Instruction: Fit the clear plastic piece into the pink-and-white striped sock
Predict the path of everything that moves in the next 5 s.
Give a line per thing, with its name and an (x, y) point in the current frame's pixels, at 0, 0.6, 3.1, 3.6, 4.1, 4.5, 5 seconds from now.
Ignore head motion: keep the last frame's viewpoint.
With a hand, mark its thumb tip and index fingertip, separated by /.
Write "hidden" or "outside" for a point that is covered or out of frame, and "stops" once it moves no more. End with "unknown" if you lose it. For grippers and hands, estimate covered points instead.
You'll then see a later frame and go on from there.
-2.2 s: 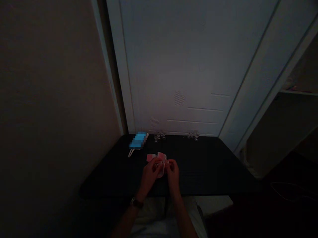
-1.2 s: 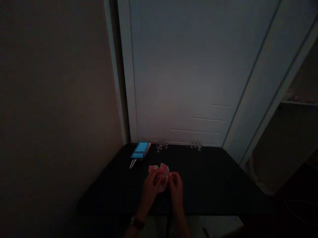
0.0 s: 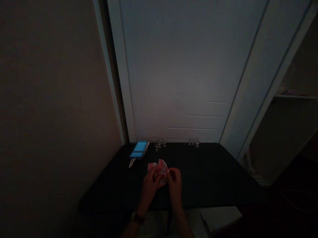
pink-and-white striped sock: (161, 171) (167, 165) hidden (164, 119) stops
clear plastic piece: (160, 173) (163, 160) hidden hidden (159, 118) stops
left hand: (162, 175)/(162, 169) (164, 160)/(164, 159) unknown
right hand: (169, 173)/(169, 172) (171, 161)/(170, 160) unknown

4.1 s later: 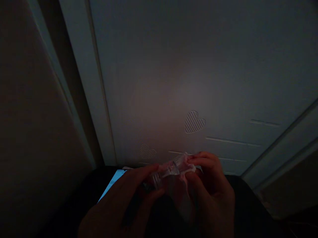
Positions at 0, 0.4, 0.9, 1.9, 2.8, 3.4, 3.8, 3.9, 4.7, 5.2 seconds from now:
pink-and-white striped sock: (181, 188) (184, 193) (179, 187) (181, 205) (173, 214) (174, 208) (178, 206) (179, 207) (189, 216) (170, 231)
clear plastic piece: (163, 175) (163, 173) (162, 174) (167, 182) (157, 199) (167, 195) (161, 190) (162, 189) (174, 209) (157, 221)
left hand: (162, 189)/(154, 171) (159, 185)/(153, 166) (156, 185)/(153, 169) (163, 186)/(170, 181) (164, 200)/(166, 189) (168, 206)/(170, 188) (164, 193)/(161, 180) (163, 192)/(161, 181) (170, 209)/(174, 210) (160, 214)/(161, 219)
right hand: (188, 172)/(190, 168) (190, 173)/(189, 171) (188, 175)/(186, 170) (196, 181)/(195, 181) (176, 191)/(174, 199) (182, 191)/(178, 203) (180, 188)/(180, 196) (179, 189)/(180, 198) (192, 189)/(191, 196) (176, 214)/(171, 220)

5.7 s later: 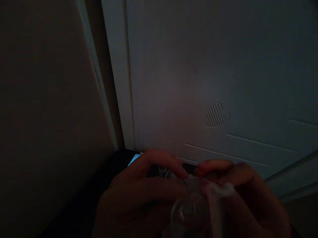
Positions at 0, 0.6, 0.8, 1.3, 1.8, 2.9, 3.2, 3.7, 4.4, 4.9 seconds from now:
pink-and-white striped sock: (211, 208) (202, 212) (201, 206) (200, 204) (200, 197) (196, 203) (192, 216) (217, 222) (214, 223) (213, 227)
clear plastic piece: (188, 212) (187, 182) (190, 183) (192, 180) (198, 180) (195, 181) (192, 181) (201, 184) (201, 187) (200, 189)
left hand: (186, 195)/(195, 205) (182, 177)/(191, 178) (184, 175)/(191, 177) (184, 176)/(194, 174) (190, 179)/(201, 174) (184, 177)/(196, 175) (183, 177)/(193, 175) (183, 175)/(200, 173) (184, 178)/(201, 177) (188, 182)/(201, 180)
right hand: (215, 189)/(221, 196) (212, 184)/(220, 188) (211, 183)/(218, 185) (207, 182)/(204, 187) (210, 177)/(207, 181) (207, 180)/(204, 184) (202, 187)/(199, 192) (214, 191)/(211, 194) (214, 190)/(212, 193) (213, 193)/(210, 196)

